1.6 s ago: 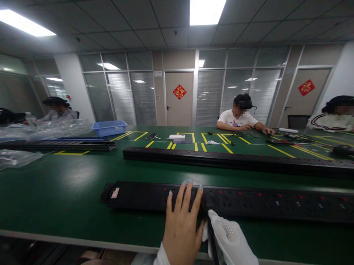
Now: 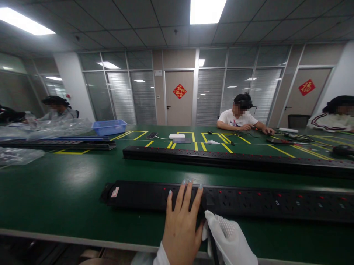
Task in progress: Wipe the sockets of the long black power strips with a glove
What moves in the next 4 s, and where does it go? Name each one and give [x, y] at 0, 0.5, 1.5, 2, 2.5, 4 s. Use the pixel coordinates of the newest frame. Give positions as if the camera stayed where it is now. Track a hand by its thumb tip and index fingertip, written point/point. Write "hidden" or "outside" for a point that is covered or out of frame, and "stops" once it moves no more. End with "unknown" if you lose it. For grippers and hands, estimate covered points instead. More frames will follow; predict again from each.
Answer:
black plug with thick cord: [210, 207] [210, 207] [209, 207] [235, 205] [229, 207] [229, 204]
left hand: [194, 212]/[202, 188] [201, 213]/[202, 188] [194, 213]/[203, 188] [200, 209]/[203, 188] [201, 210]/[202, 188] [203, 211]/[203, 188]
right hand: [208, 210]/[199, 220] [206, 210]/[200, 223] [204, 213]/[206, 219] [240, 201]/[241, 234] [230, 205]/[234, 244] [228, 211]/[229, 246]

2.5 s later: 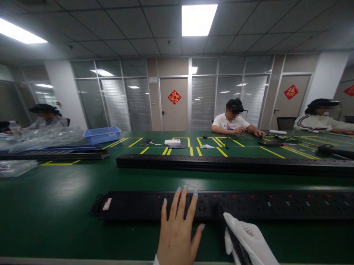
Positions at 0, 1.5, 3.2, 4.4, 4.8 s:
long black power strip with red indicator lights: [232, 205] [232, 205] [214, 209] stops
black plug with thick cord: [223, 211] [223, 208] hidden [201, 218] [201, 217]

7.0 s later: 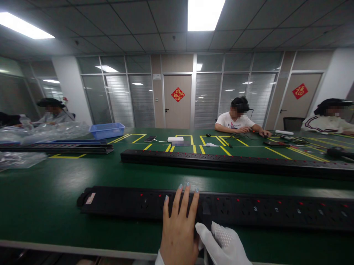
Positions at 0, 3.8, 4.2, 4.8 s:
black plug with thick cord: [205, 215] hidden [224, 211] [222, 208]

